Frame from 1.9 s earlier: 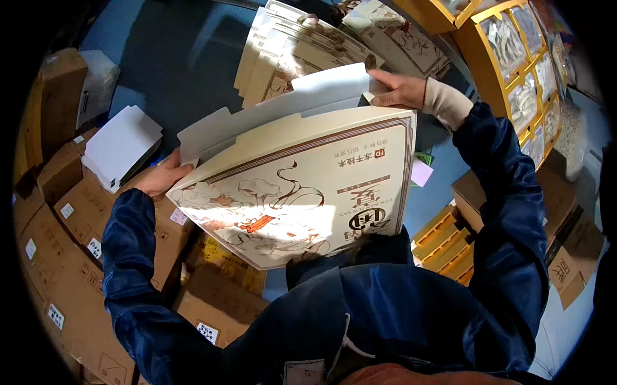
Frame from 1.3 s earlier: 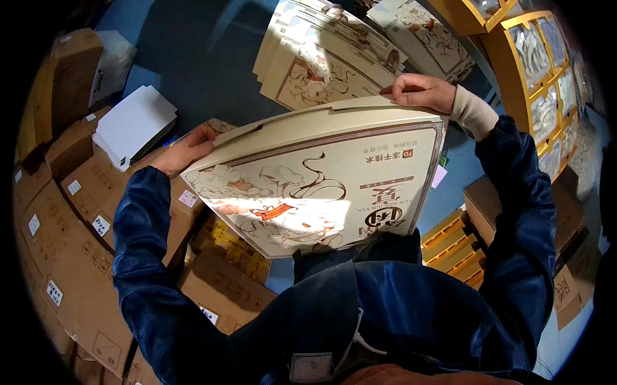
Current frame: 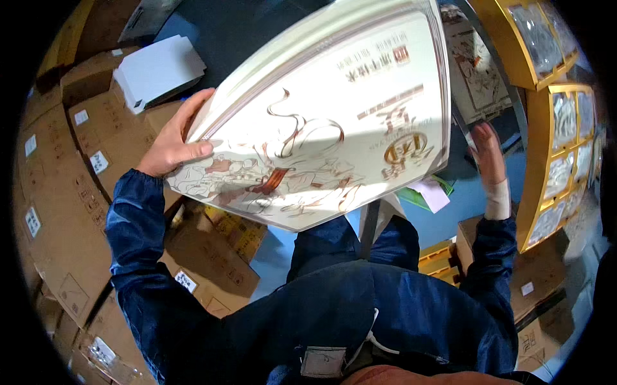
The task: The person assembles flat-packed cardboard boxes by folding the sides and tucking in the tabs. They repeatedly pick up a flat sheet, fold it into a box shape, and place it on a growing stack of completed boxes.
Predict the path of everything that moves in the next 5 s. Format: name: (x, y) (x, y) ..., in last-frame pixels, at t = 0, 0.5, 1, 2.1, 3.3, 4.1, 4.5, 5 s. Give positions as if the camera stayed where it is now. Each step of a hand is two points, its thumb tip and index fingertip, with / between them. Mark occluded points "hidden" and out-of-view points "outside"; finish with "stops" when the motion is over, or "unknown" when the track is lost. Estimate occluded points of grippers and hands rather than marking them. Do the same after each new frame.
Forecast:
cream printed gift box with ribbon handles: (323, 125) (382, 128) (357, 150) (302, 224) (296, 206) stops
cream printed gift box with ribbon handles: (360, 79) (360, 79) (360, 79) (360, 79) (360, 79) (366, 92) (365, 88) (378, 103)
left hand: (214, 150)/(213, 92) (293, 165)/(282, 149) (323, 187)/(332, 180) (311, 253)/(306, 249) (311, 241)/(317, 240) (331, 234)/(334, 233) (329, 221)/(332, 218) (304, 195)/(302, 186)
right hand: (487, 137)/(482, 120) (450, 133)/(443, 116) (367, 192)/(367, 189) (405, 185)/(401, 181) (429, 115)/(432, 117) (426, 114)/(425, 117) (419, 106)/(419, 98) (480, 101)/(475, 87)

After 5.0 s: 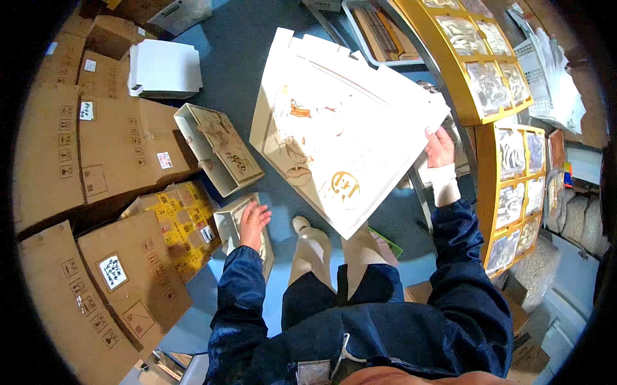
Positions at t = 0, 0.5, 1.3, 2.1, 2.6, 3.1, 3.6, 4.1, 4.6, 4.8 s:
cream printed gift box with ribbon handles: (342, 130) (323, 191) (224, 162) (271, 176) (246, 210) (266, 243) (262, 247) (272, 229) (278, 229) (279, 226)
left hand: (255, 208)/(255, 202) (413, 249)/(373, 190) (90, 296)/(90, 276) (77, 253)/(95, 221) (91, 302)/(94, 265) (111, 335)/(110, 288) (125, 342)/(125, 318) (138, 294)/(130, 271) (146, 270)/(150, 254) (140, 273)/(150, 255)
right hand: (428, 131)/(425, 121) (456, 153)/(452, 142) (496, 77)/(465, 53) (519, 72)/(481, 48) (479, 19)/outside (445, 29)/outside (385, 41)/(353, 21) (360, 58)/(333, 44) (332, 82)/(308, 63) (331, 55)/(311, 76)

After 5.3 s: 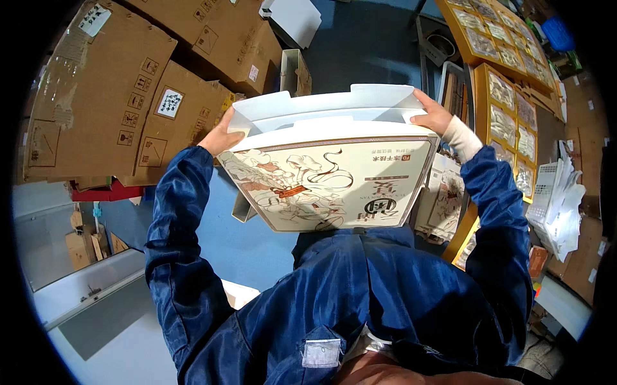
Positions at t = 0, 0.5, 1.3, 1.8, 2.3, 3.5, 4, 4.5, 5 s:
cream printed gift box with ribbon handles: (243, 207) (243, 207) (243, 207) (243, 207) (243, 207) (243, 207) (251, 170) (238, 195) (234, 196)
cream printed gift box with ribbon handles: (328, 164) (332, 166) (326, 167) (331, 167) (318, 156) (330, 174) (314, 180) (281, 179) (262, 176)
left hand: (243, 132)/(239, 111) (246, 144)/(248, 129) (268, 137)/(253, 124) (267, 137)/(260, 123) (252, 171)/(254, 118) (281, 197)/(274, 190) (260, 200)/(258, 202) (240, 226)/(237, 228) (257, 212)/(248, 205)
right hand: (411, 116)/(405, 90) (409, 130)/(399, 113) (390, 130)/(395, 115) (381, 131)/(387, 117) (408, 92)/(402, 75) (358, 157)/(356, 159) (316, 188)/(322, 188) (265, 196)/(269, 194) (233, 198)/(234, 190)

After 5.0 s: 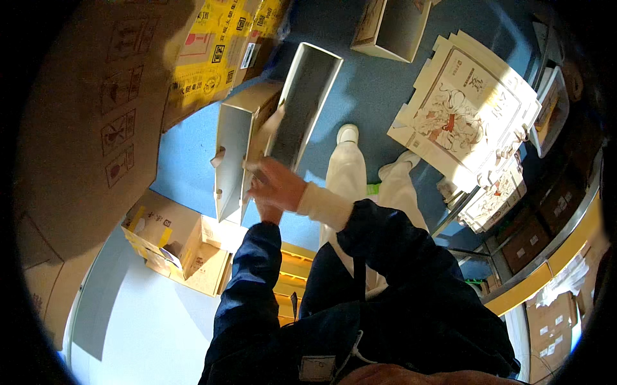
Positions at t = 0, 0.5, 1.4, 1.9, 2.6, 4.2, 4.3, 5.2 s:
cream printed gift box with ribbon handles: (299, 111) (326, 129) (304, 139) (266, 132) (279, 129) hidden hidden hidden
cream printed gift box with ribbon handles: (463, 111) (463, 111) (463, 111) (463, 111) (463, 131) (484, 226) (484, 225) (477, 232)
left hand: (283, 180)/(268, 166) (289, 175)/(288, 170) (282, 183)/(282, 182) (257, 184)/(246, 176) (280, 201)/(270, 185) (412, 42)/(338, 26) (409, 45)/(340, 27) (441, 89)/(415, 84)
right hand: (253, 188)/(252, 164) (322, 132)/(324, 126) (369, 205)/(362, 198) (445, 178)/(449, 173) (449, 184)/(447, 186) (549, 254)/(546, 237) (550, 254)/(546, 238) (546, 231)/(539, 215)

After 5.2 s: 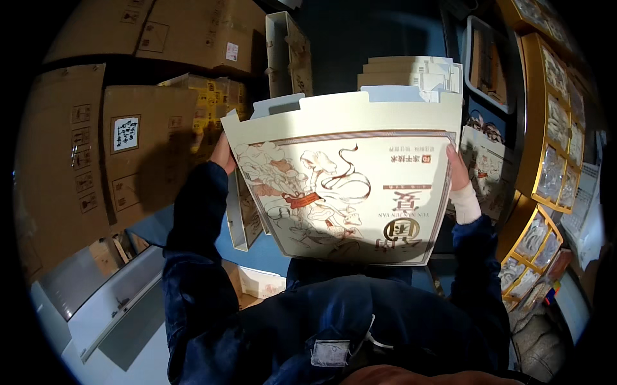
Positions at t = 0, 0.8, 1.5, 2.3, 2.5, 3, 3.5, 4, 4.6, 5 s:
cream printed gift box with ribbon handles: (342, 183) (331, 184) (317, 178) (327, 178) (327, 179) (331, 181) (330, 186) (330, 186) (331, 188) (340, 165)
left hand: (227, 126)/(243, 126) (226, 155)/(241, 153) (213, 169)/(230, 150) (248, 148)/(248, 127) (257, 140)/(253, 129) (262, 152)/(257, 131) (267, 144)/(271, 139) (276, 150)/(272, 142) (270, 185)/(274, 145) (261, 173)/(262, 142)
right hand: (449, 147)/(433, 141) (431, 141)/(444, 123) (440, 133)/(435, 117) (418, 130)/(415, 117) (407, 129)/(410, 116) (400, 140)/(405, 119) (396, 133)/(390, 132) (386, 146)/(386, 135) (421, 122)/(417, 118) (460, 160)/(455, 156)

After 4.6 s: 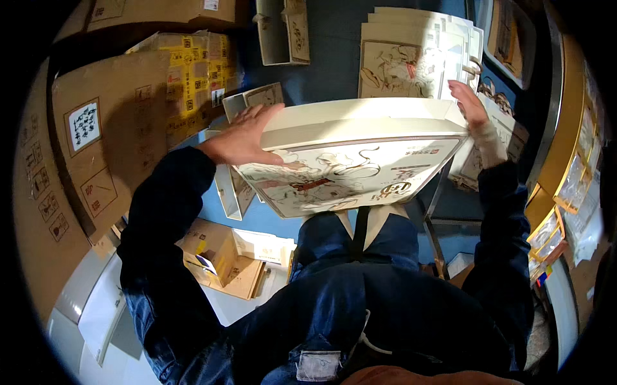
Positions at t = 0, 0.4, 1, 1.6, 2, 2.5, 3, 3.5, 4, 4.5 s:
cream printed gift box with ribbon handles: (347, 159) (358, 128) (388, 98) (364, 123) (376, 88) (382, 1) outside outside outside outside
flat cream printed gift box: (410, 69) (410, 69) (410, 69) (410, 69) (410, 69) (410, 69) (410, 69) (410, 69) (441, 69) (435, 77)
left hand: (274, 161)/(277, 107) (263, 147)/(260, 103) (283, 139)/(295, 135) (359, 129)/(367, 131) (368, 94)/(381, 96) outside outside outside outside outside
right hand: (456, 92)/(449, 85) (487, 138)/(478, 131) (464, 141)/(454, 132) (394, 170)/(389, 153) (403, 205)/(396, 191) (419, 162)/(422, 141) (424, 150)/(426, 147) (429, 132)/(437, 128) (433, 125)/(443, 122) (419, 121)/(431, 126)

